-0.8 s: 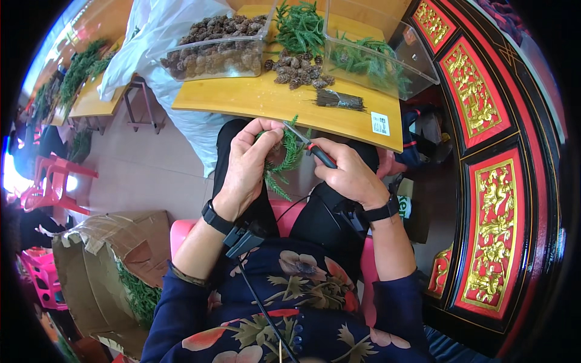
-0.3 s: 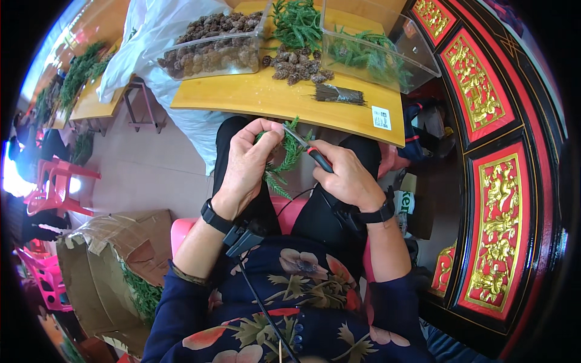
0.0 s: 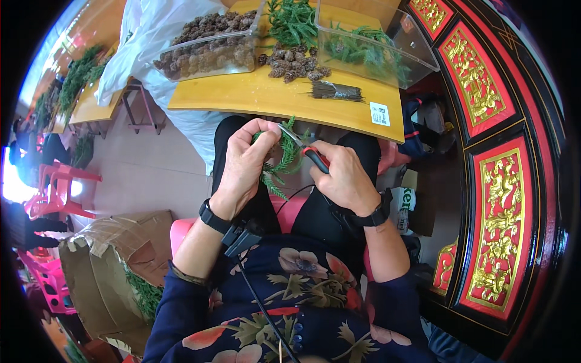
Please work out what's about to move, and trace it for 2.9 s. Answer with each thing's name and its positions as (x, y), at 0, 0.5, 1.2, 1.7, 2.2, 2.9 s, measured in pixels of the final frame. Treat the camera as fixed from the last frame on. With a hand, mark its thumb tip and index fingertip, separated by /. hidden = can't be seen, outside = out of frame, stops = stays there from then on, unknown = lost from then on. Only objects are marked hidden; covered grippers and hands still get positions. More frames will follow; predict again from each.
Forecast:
small green fir wreath: (276, 152) (281, 157) (280, 155) (289, 142) (373, 4) (366, 32)
pliers with red and black handles: (308, 150) (316, 152) (316, 153) (329, 142) (409, 10) (385, 87)
left hand: (276, 131)/(279, 133) (281, 133)/(284, 135) (283, 135)/(282, 136) (296, 135)/(296, 122) (257, 118)/(251, 98) (270, 123)/(268, 108)
right hand: (316, 168)/(311, 150) (321, 170)/(319, 153) (319, 171)/(319, 156) (330, 155)/(333, 145) (402, 25)/(411, 33) (378, 93)/(393, 88)

